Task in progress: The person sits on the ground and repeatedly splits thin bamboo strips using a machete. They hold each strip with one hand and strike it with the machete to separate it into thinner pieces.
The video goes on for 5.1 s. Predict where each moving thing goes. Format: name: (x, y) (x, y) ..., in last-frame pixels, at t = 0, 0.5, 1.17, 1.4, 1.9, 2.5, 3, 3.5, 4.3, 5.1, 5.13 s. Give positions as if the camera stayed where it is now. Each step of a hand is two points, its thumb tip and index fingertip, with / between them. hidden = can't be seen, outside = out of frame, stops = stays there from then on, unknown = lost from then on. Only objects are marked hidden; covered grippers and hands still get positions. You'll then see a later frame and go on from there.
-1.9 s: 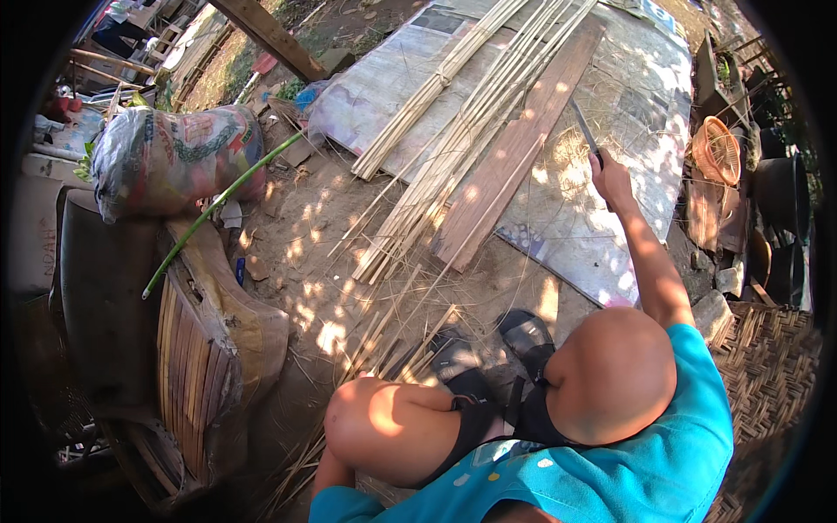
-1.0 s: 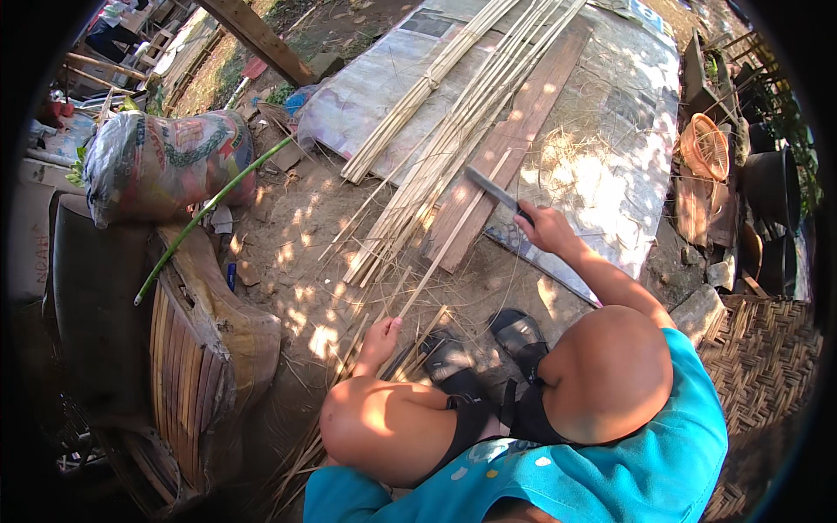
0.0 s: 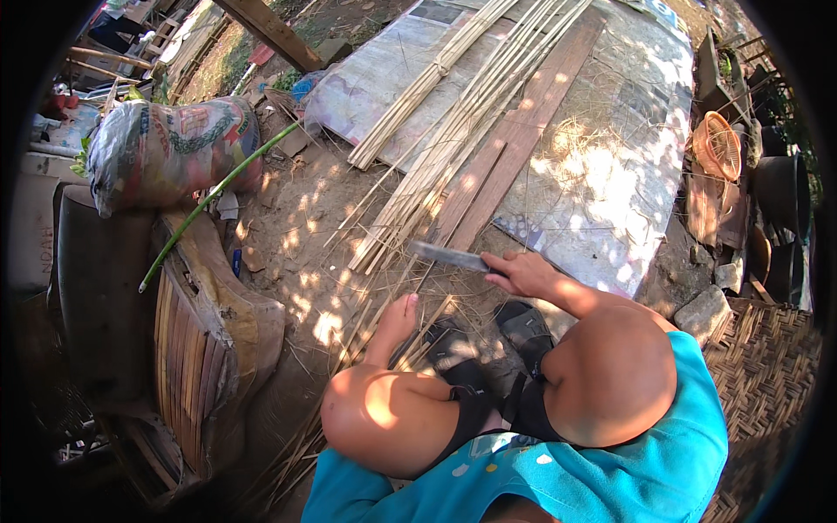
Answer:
machete with black handle: (458, 259) (488, 210) (501, 203) (543, 167) (525, 192) (525, 202) (524, 204) (450, 279) (461, 249) (488, 192) (497, 173)
thin bamboo strip: (451, 235) (453, 239) (456, 235) (445, 248) (343, 334) hidden hidden hidden hidden hidden hidden
thin bamboo strip: hidden hidden hidden hidden hidden (453, 138) (419, 90) (512, 129) (523, 145) (521, 157) (521, 156)
left hand: (414, 295)/(413, 305) (411, 296)/(401, 305) (412, 293)/(405, 316) (395, 315)/(388, 334) (338, 312)/(334, 301) (386, 221)/(382, 215) (329, 179)/(315, 179) (447, 208)/(441, 216) (533, 140)/(527, 143) stops
right hand: (500, 265)/(501, 250) (521, 229)/(525, 216) (533, 215)/(538, 204) (546, 199)/(552, 191) (536, 220)/(541, 207) (536, 233)/(541, 218) (525, 236)/(532, 218) (495, 306)/(489, 291) (498, 280)/(497, 281) (499, 268)/(494, 255) (499, 262)/(495, 247)

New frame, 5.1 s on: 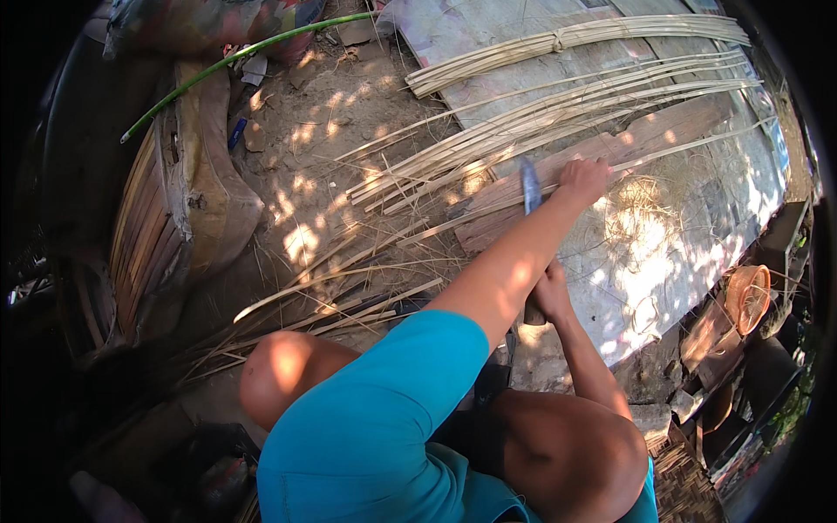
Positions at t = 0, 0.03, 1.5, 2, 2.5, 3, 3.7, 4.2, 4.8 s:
machete with black handle: (532, 199) (552, 186) (615, 192) (488, 227) (445, 253) (594, 196) (444, 254) (463, 242) (606, 191)
thin bamboo strip: (582, 180) (583, 179) (600, 180) (572, 169) (571, 183) (535, 187) (557, 184) (554, 183) (528, 199)
left hand: (609, 168)/(597, 169) (610, 169)/(599, 170) (423, 244)/(408, 248) (416, 250)/(402, 262) (401, 260)/(388, 259) (334, 287)/(329, 285) (383, 256)/(375, 266) (414, 254)/(400, 249) (354, 284)/(349, 285)
right hand: (500, 283)/(501, 264) (504, 277)/(507, 256) (604, 226)/(613, 225) (537, 260)/(547, 249) (533, 254)/(545, 240) (567, 244)/(574, 241) (494, 275)/(503, 259) (516, 269)/(526, 251) (585, 227)/(594, 222)

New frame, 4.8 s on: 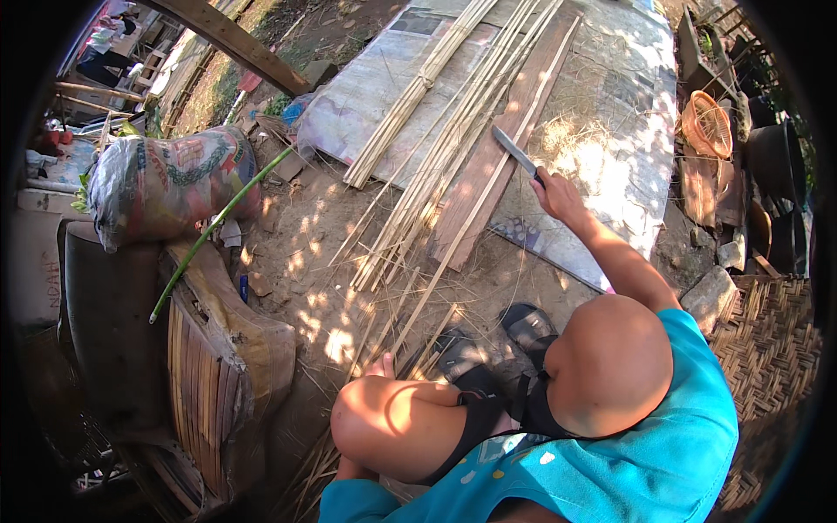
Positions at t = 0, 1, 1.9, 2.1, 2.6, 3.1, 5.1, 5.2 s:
machete with black handle: (519, 156) (481, 210) (462, 227) (552, 137) (539, 146) (545, 131) (490, 198) (538, 157)
thin bamboo strip: (477, 207) (479, 214) (472, 195) (479, 207) (472, 208) (460, 229) (453, 241) (460, 248)
left hand: (392, 352)/(391, 357) (412, 320)/(408, 330) (407, 315)/(409, 330) (401, 329)/(400, 340) (414, 305)/(412, 317) (381, 360)/(383, 375) (416, 311)/(411, 318) (414, 314)/(409, 321)
right hand: (524, 191)/(530, 184) (508, 235)/(510, 223) (511, 217)/(513, 207) (555, 165)/(562, 164) (548, 178)/(553, 172) (552, 156)/(559, 151) (525, 219)/(530, 212) (541, 192)/(547, 189)

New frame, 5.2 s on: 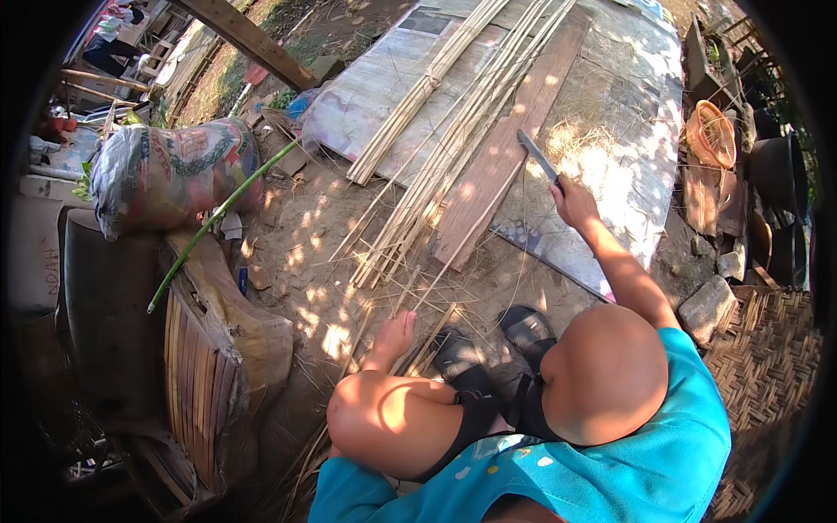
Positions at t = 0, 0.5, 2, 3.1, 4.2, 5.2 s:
machete with black handle: (541, 161) (523, 157) (521, 169) (520, 192) (470, 268) (445, 271)
thin bamboo strip: (460, 248) (445, 247) (350, 374) hidden hidden hidden
thin bamboo strip: (432, 133) (432, 133) (432, 133) (432, 133) (452, 131) (505, 162)
left hand: (412, 313)/(406, 320) (404, 323)/(405, 338) (387, 274)/(395, 292) (308, 295)/(305, 284) (448, 133)/(444, 145) (510, 148)/(502, 156)
right hand: (542, 195)/(549, 192) (532, 179)/(537, 172) (536, 189)/(539, 184) (530, 214)/(532, 209) (499, 285)/(496, 264) (490, 291)/(486, 280)

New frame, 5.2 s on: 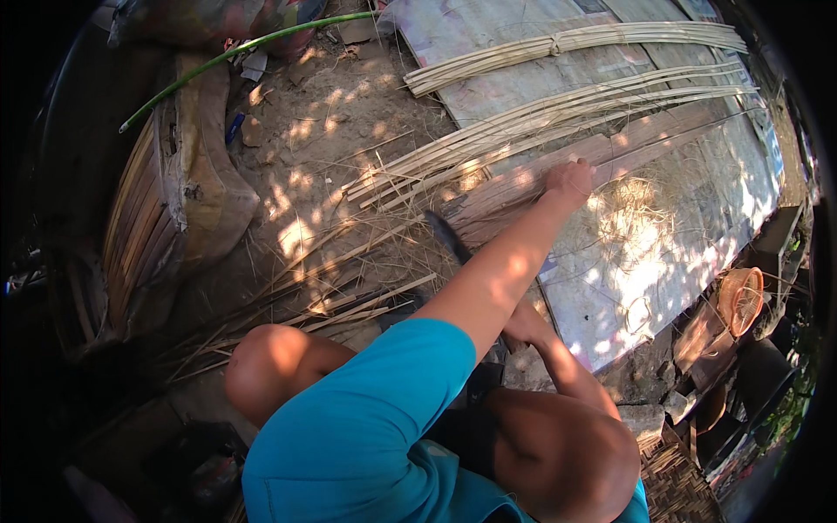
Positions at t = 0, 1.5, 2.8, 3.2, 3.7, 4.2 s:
machete with black handle: (452, 242) (454, 236) (595, 208) (577, 199) (483, 229) (441, 261)
thin bamboo strip: (575, 174) (563, 178) (591, 164) (592, 177) (586, 184) (567, 175)
left hand: (593, 170)/(580, 169) (590, 168)/(577, 171) (418, 238)/(413, 251) (409, 241)/(401, 252) (411, 240)/(398, 240) (410, 252)/(398, 259)
right hand: (484, 295)/(485, 277) (482, 295)/(479, 282) (582, 261)/(602, 238) (574, 237)/(583, 227) (530, 256)/(541, 242) (520, 265)/(530, 251)

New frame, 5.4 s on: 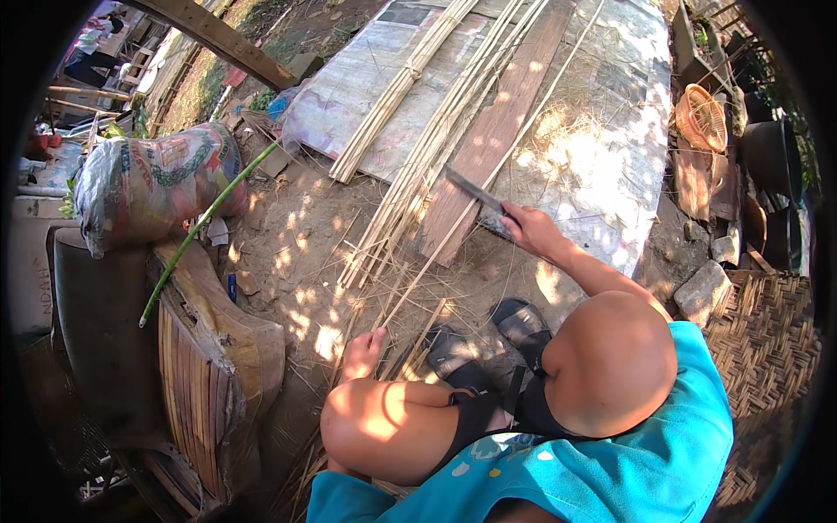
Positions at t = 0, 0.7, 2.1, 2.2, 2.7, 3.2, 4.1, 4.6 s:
machete with black handle: (480, 195) (585, 145) (459, 233) (450, 254) (527, 141) (468, 223) (474, 217) (497, 187)
thin bamboo strip: (493, 175) (496, 160) (475, 173) (477, 165) (487, 167) (488, 177) (484, 185) (488, 196)
left hand: (380, 332)/(374, 345) (408, 296)/(405, 306) (383, 321)/(379, 339) (393, 317)/(389, 331) (402, 310)/(396, 314) (412, 298)/(410, 310) (413, 296)/(405, 303) (392, 333)/(391, 351)
right hand: (506, 221)/(505, 203) (584, 166)/(591, 168) (490, 255)/(487, 236) (491, 265)/(483, 249) (544, 166)/(548, 158) (494, 250)/(494, 228) (505, 244)/(504, 223) (519, 214)/(520, 196)

